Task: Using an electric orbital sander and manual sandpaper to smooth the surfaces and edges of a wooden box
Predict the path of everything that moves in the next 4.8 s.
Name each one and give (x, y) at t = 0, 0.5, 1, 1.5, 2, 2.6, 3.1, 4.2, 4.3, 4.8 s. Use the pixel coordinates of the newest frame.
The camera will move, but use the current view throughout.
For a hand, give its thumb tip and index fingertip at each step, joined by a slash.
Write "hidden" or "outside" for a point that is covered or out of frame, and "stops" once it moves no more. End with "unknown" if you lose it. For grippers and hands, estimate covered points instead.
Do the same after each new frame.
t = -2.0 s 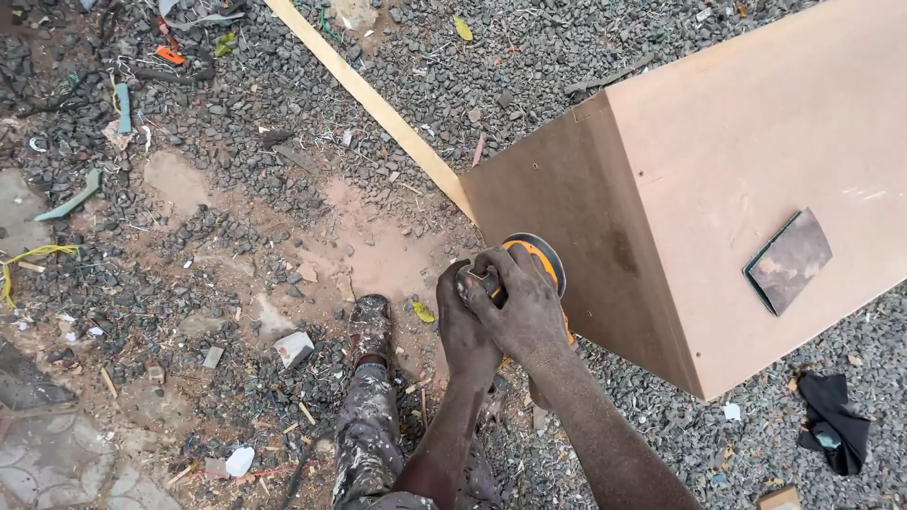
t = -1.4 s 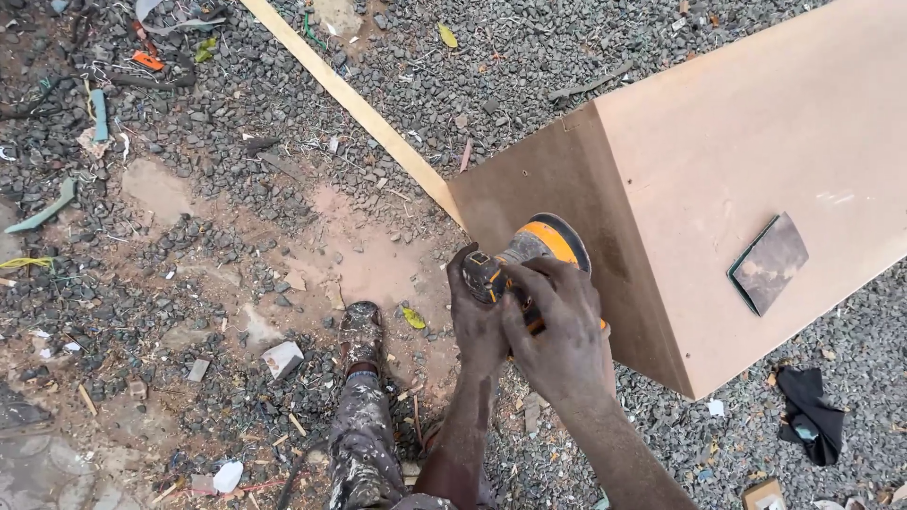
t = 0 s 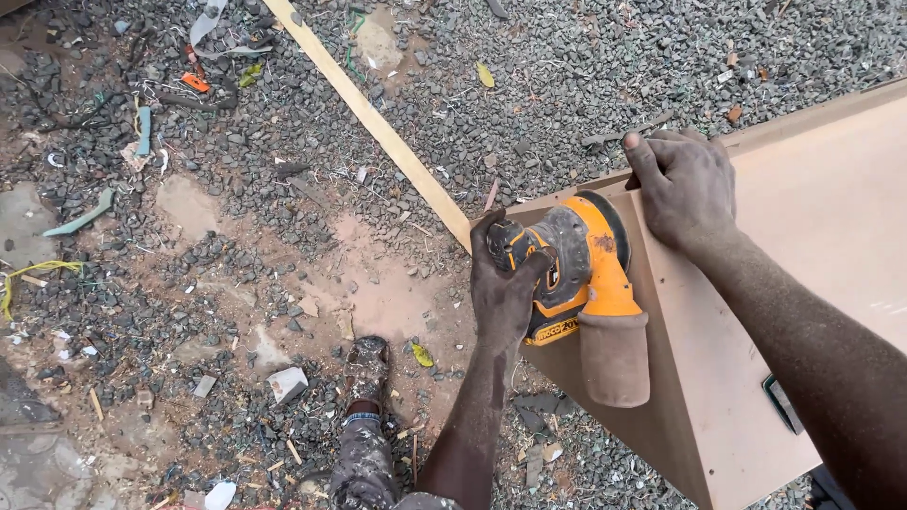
orange and grey orbital sander: (574, 275) (569, 274) (565, 244) (583, 245) (591, 281) (565, 246) (617, 421) (605, 327) (618, 363) (615, 363)
left hand: (550, 255)/(505, 212) (540, 254)/(507, 225) (528, 225)/(493, 198) (550, 230)/(509, 187) (563, 268)/(522, 222) (538, 242)/(505, 196) (599, 435)/(560, 375) (577, 313)/(537, 258) (592, 351)/(550, 294) (593, 353)/(552, 296)
right hand: (629, 136)/(643, 187) (631, 133)/(620, 194) (633, 133)/(624, 192) (631, 137)/(645, 195) (639, 132)/(626, 189) (634, 131)/(618, 192) (629, 131)/(616, 190) (654, 230)/(648, 192) (656, 225)/(650, 191) (666, 216)/(651, 187)

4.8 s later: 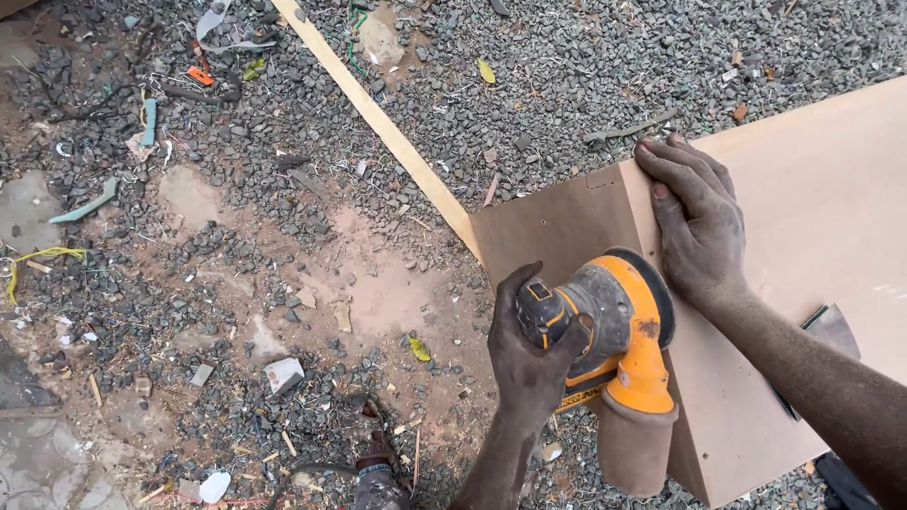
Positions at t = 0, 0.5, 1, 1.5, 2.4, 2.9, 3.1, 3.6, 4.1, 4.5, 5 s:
orange and grey orbital sander: (607, 334) (574, 286) (569, 253) (579, 284) (658, 508) (617, 398) (630, 406) (600, 351) (607, 354) (574, 246) (649, 496)
left hand: (582, 322)/(541, 267) (551, 263)/(513, 219) (554, 232)/(510, 186) (559, 257)/(517, 210) (635, 500)/(584, 432) (589, 381)/(553, 328) (602, 392)/(563, 335) (576, 333)/(537, 284) (582, 338)/(545, 285) (549, 228)/(511, 177) (630, 486)/(583, 421)
right hand: (660, 180)/(644, 151) (656, 180)/(639, 151) (656, 180)/(641, 154) (655, 177)/(639, 150) (696, 303)/(674, 270) (701, 305)/(682, 276) stops

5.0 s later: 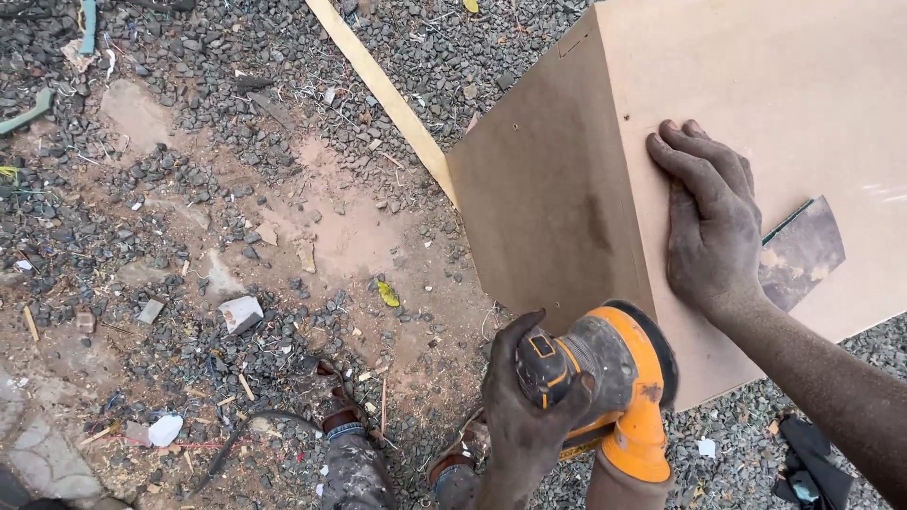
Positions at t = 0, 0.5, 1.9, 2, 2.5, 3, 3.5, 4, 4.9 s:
orange and grey orbital sander: (607, 385) (587, 338) (572, 281) (591, 296) (585, 265) (558, 240) (623, 416) (634, 466) (605, 421)
left hand: (586, 373)/(541, 316) (562, 324)/(521, 267) (547, 257)/(512, 203) (561, 273)/(525, 217) (563, 237)/(513, 180) (531, 220)/(492, 166) (595, 409)/(545, 346) (604, 455)/(560, 390) (581, 404)/(534, 352)
right hand: (679, 171)/(654, 144) (678, 174)/(654, 143) (679, 174)/(653, 142) (677, 172)/(653, 141) (678, 164)/(651, 134) (674, 167)/(652, 142) (696, 304)/(681, 279) stops

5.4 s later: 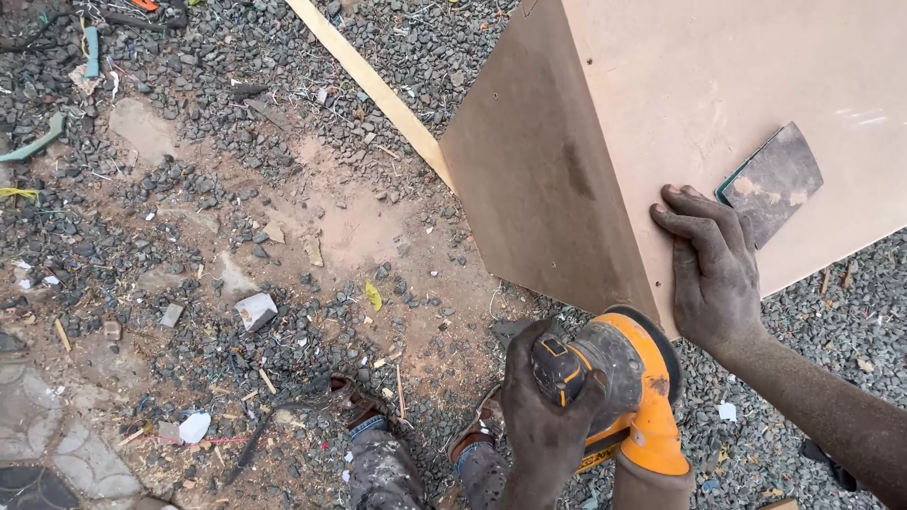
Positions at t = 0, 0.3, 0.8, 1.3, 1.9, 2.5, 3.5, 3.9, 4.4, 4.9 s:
orange and grey orbital sander: (618, 388) (613, 354) (593, 326) (590, 282) (625, 332) (569, 403) (568, 236) (567, 216) (516, 85) (556, 181)
left hand: (594, 374)/(549, 321) (587, 344)/(541, 292) (565, 309)/(525, 268) (561, 268)/(514, 228) (598, 319)/(545, 264) (544, 385)/(507, 330) (526, 207)/(483, 176) (531, 192)/(491, 157) (479, 55)/(444, 22) (518, 150)/(484, 123)
right hand: (679, 233)/(661, 210) (681, 230)/(662, 210) (680, 231)/(661, 210) (680, 236)/(662, 213) (678, 233)/(661, 209) (617, 248)/(659, 207) (645, 101)/(627, 81) (647, 102)/(632, 85) (652, 104)/(638, 83) (612, 16)/outside

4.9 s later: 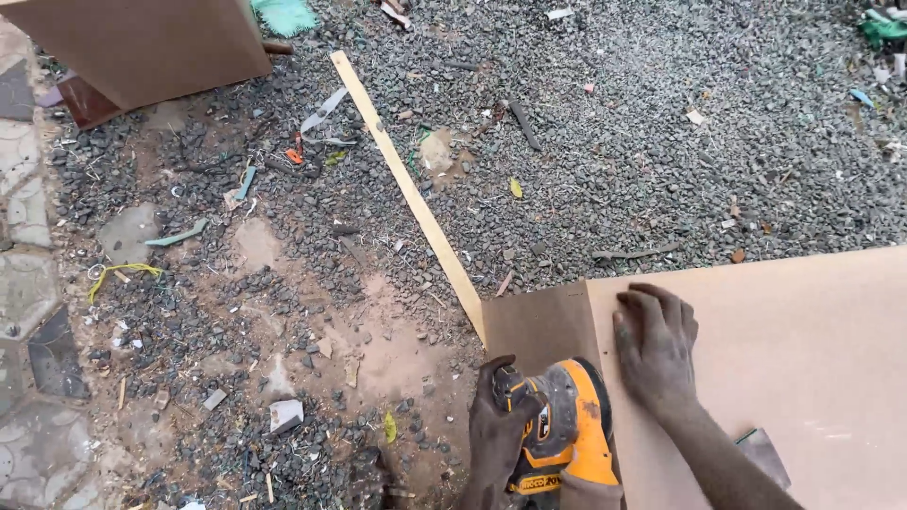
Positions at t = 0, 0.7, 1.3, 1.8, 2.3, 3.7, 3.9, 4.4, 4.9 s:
orange and grey orbital sander: (561, 428) (540, 319) (543, 336) (553, 362) (518, 375) (471, 323) (520, 338) (545, 348) (540, 328)
left hand: (537, 397)/(517, 361) (518, 288)/(494, 273) (521, 307)/(503, 287) (524, 333)/(511, 314) (496, 346)/(480, 321) (460, 275)/(472, 267) (490, 304)/(476, 291) (521, 322)/(505, 304) (510, 301)/(493, 290)
right hand: (619, 315)/(624, 295) (608, 247)/(598, 284) (597, 250)/(578, 279) (603, 253)/(583, 277) (630, 246)/(598, 274) (619, 239)/(594, 265) (613, 240)/(594, 273) (614, 237)/(598, 281) (603, 245)/(587, 278)

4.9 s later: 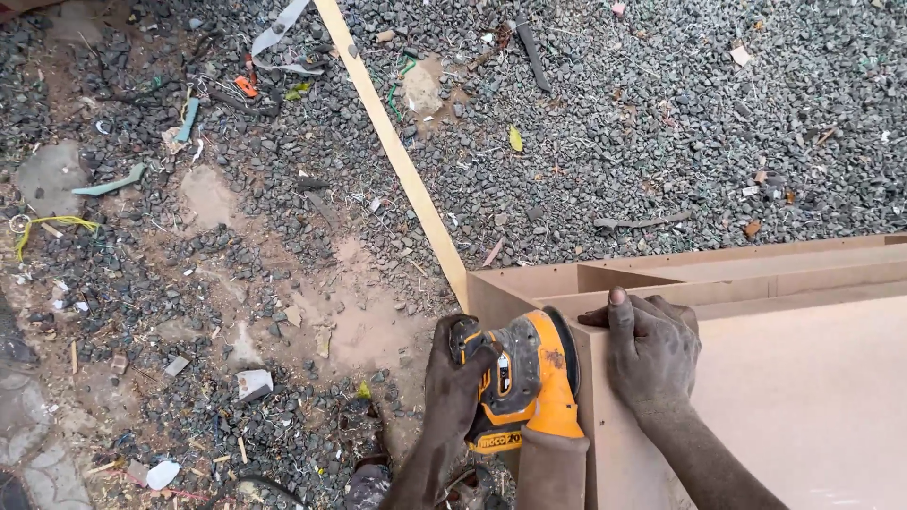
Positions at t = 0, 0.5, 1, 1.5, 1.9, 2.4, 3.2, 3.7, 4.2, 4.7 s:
orange and grey orbital sander: (524, 382) (544, 369) (539, 476) (538, 458) outside outside outside outside (538, 488) (533, 384)
left hand: (491, 349)/(472, 321) (509, 343)/(488, 303) (508, 453)/(487, 408) (511, 432)/(492, 382) outside outside outside outside/(502, 456) (512, 467)/(499, 408) (502, 356)/(487, 314)
right hand: (616, 293)/(588, 318) (640, 287)/(602, 289) (640, 280)/(590, 289) (626, 355)/(655, 313) (572, 494)/(607, 423) (572, 506)/(606, 413) (577, 374)/(593, 335) (599, 357)/(604, 332) (614, 291)/(614, 325) (631, 296)/(602, 310)

